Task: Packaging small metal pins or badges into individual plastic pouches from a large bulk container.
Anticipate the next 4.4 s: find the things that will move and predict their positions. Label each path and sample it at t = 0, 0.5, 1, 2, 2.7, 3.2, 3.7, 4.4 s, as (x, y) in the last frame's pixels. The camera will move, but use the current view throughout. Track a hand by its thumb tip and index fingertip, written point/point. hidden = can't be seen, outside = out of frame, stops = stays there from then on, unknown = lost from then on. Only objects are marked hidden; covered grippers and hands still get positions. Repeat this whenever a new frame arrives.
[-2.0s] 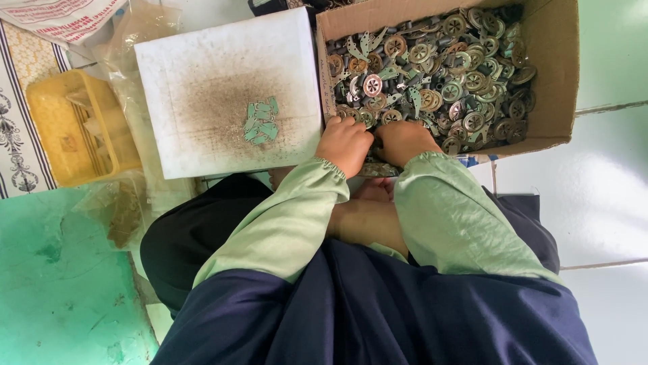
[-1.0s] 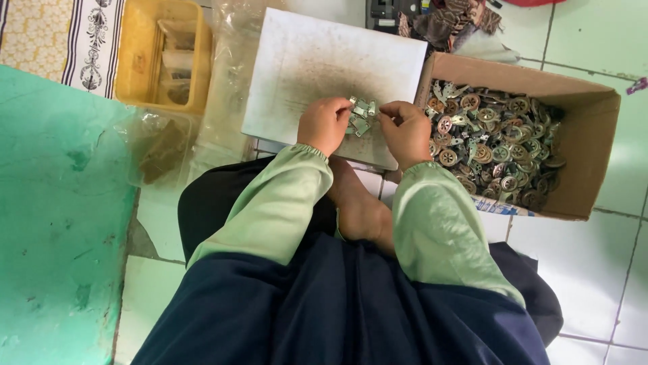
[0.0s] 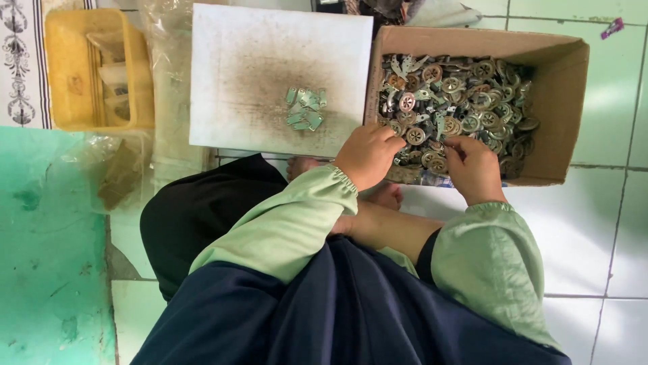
left hand: (396, 142)/(398, 146) (402, 157)/(383, 162) (391, 159)/(392, 159) (400, 159)/(390, 160) (395, 157)/(390, 158) (397, 136)/(405, 123) (401, 125)/(403, 124) (390, 141)/(394, 138)
right hand: (447, 154)/(445, 144) (417, 152)/(408, 152) (429, 133)/(419, 124) (427, 133)/(411, 130) (419, 132)/(412, 130) (416, 135)/(411, 133) (423, 127)/(414, 122) (407, 132)/(407, 132)

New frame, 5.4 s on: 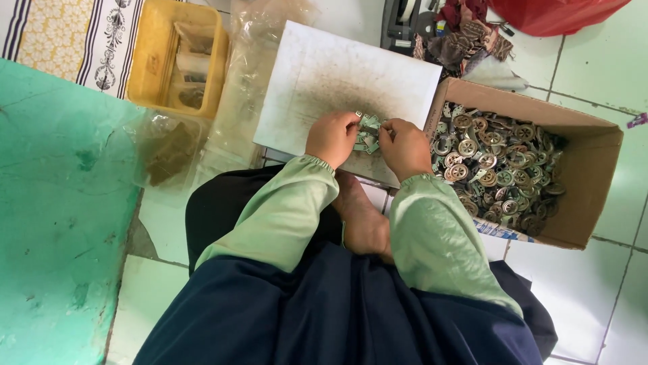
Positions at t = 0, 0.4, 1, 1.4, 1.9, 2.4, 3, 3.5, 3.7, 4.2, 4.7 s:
small flat metal piece: hidden hidden hidden hidden hidden hidden hidden hidden (450, 153) (392, 128) (384, 130)
left hand: (353, 126)/(358, 120) (369, 133)/(371, 127) (439, 187)/(435, 185) (438, 187)/(434, 185) (447, 178)/(430, 173) (450, 164)/(448, 155) (450, 147)/(443, 149) (449, 157)/(448, 152) (447, 161)/(449, 157) (371, 130)/(373, 127) (339, 136)/(338, 133)
right hand: (385, 132)/(383, 131) (440, 151)/(435, 143) (464, 177)/(452, 173) (458, 173)/(451, 173) (454, 173)/(451, 172) (454, 161)/(454, 157) (446, 152)/(443, 156) (441, 157)/(445, 159) (453, 160)/(456, 158) (397, 137)/(398, 132) (395, 137)/(395, 128)

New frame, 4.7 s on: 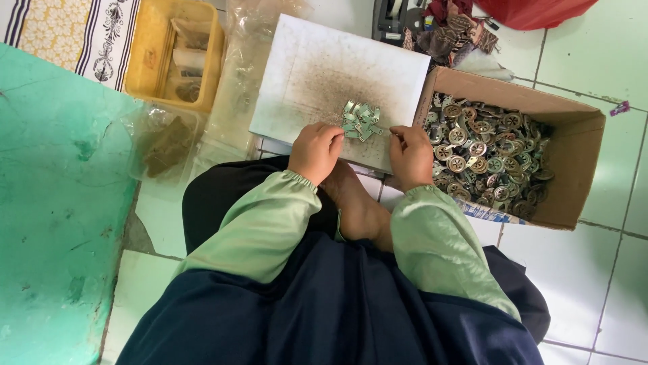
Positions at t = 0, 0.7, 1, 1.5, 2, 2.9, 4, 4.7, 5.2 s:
small flat metal piece: (383, 132) (394, 122) stops
left hand: (342, 136)/(341, 134) (449, 209)/(439, 202) (451, 184)/(448, 176) (456, 174)/(459, 162) (449, 174)/(457, 163) (454, 176)/(461, 162) (478, 167)/(474, 162) (474, 168)/(475, 170) (484, 164)/(487, 163)
right hand: (393, 138)/(393, 129) (501, 184)/(496, 175) (493, 170)/(505, 156) (459, 180)/(454, 169) (521, 175)/(522, 163) (513, 159)/(504, 161) (522, 163)/(514, 163) (508, 165)/(501, 164) (524, 158)/(524, 148)

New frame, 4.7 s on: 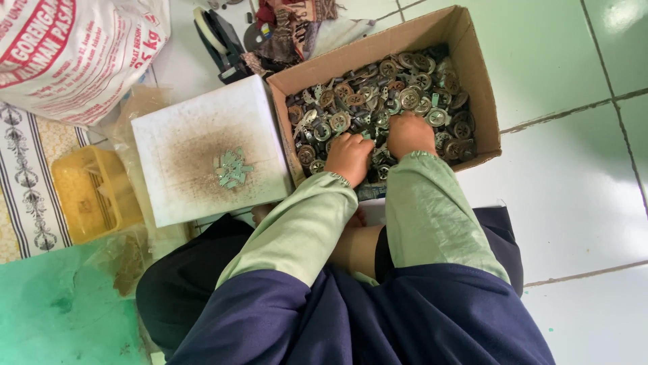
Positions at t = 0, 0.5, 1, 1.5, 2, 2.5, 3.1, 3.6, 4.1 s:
small clear plastic pouch: hidden hidden hidden hidden hidden hidden hidden (166, 195) (192, 238)
left hand: (364, 151)/(367, 152) (342, 157)/(346, 153) (237, 174)/(231, 171) (228, 161)/(227, 159) (142, 203)/(151, 207) (133, 197)/(145, 187) (149, 188)/(142, 184) (176, 207)/(169, 197) (193, 210)/(188, 204)
right hand: (399, 128)/(396, 128) (394, 121)/(392, 109) (271, 157)/(267, 152) (232, 157)/(228, 153) (169, 208)/(163, 211) (151, 150)/(148, 145) (150, 158)/(146, 157) (168, 205)/(163, 211) (178, 262)/(174, 265)

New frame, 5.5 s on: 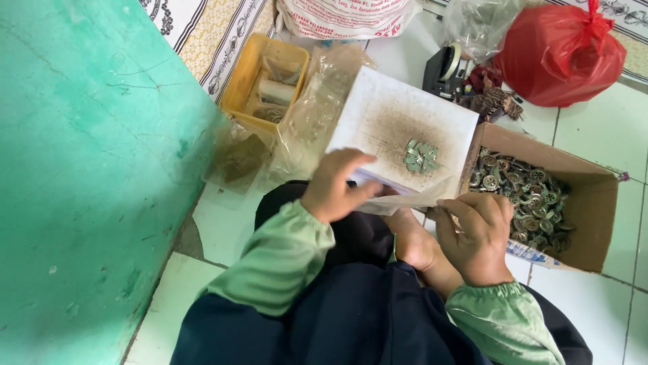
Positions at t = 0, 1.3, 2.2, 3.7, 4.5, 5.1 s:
small clear plastic pouch: (405, 201) (440, 205) (406, 202) (407, 193) (435, 140) (416, 141)
left hand: (381, 184)/(373, 158) (400, 196)/(410, 181) (403, 191)/(411, 186) (397, 182)/(411, 177) (410, 128)/(436, 115) (393, 130)/(411, 114)
right hand: (442, 202)/(439, 202) (476, 230)/(477, 208) (412, 201)/(413, 188) (429, 182)/(433, 175) (431, 164)/(430, 158) (424, 171)/(424, 169)

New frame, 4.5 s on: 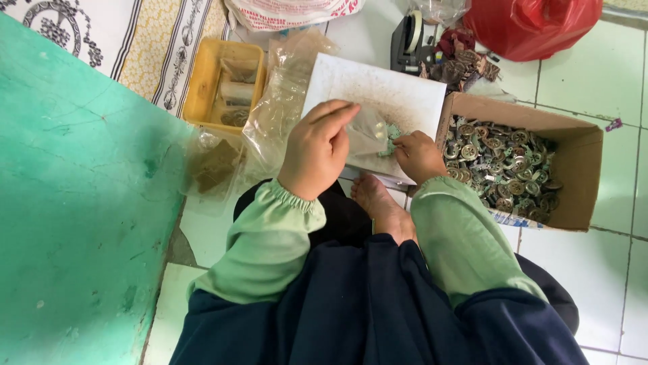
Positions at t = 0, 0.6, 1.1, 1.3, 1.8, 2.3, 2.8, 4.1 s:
small clear plastic pouch: (364, 132) (353, 133) (367, 145) (373, 149) (357, 144) (350, 158) (358, 159) (354, 172)
small flat metal piece: hidden (393, 151) (407, 145) hidden hidden hidden hidden hidden
small flat metal piece: hidden hidden hidden hidden hidden (396, 148) (410, 140) hidden
left hand: (338, 123)/(359, 106) (330, 125)/(343, 107) (347, 138)/(360, 121) (357, 139)/(371, 124) (334, 133)/(351, 116) (332, 147)/(346, 129) (339, 149)/(352, 131) (334, 159)/(350, 141)
right hand: (399, 149)/(397, 143) (394, 156)/(396, 154) (414, 152)/(418, 146) (389, 143)/(392, 141) (406, 149)/(406, 143) (398, 152)/(400, 149) (417, 145)/(415, 144) (401, 140)/(407, 129)

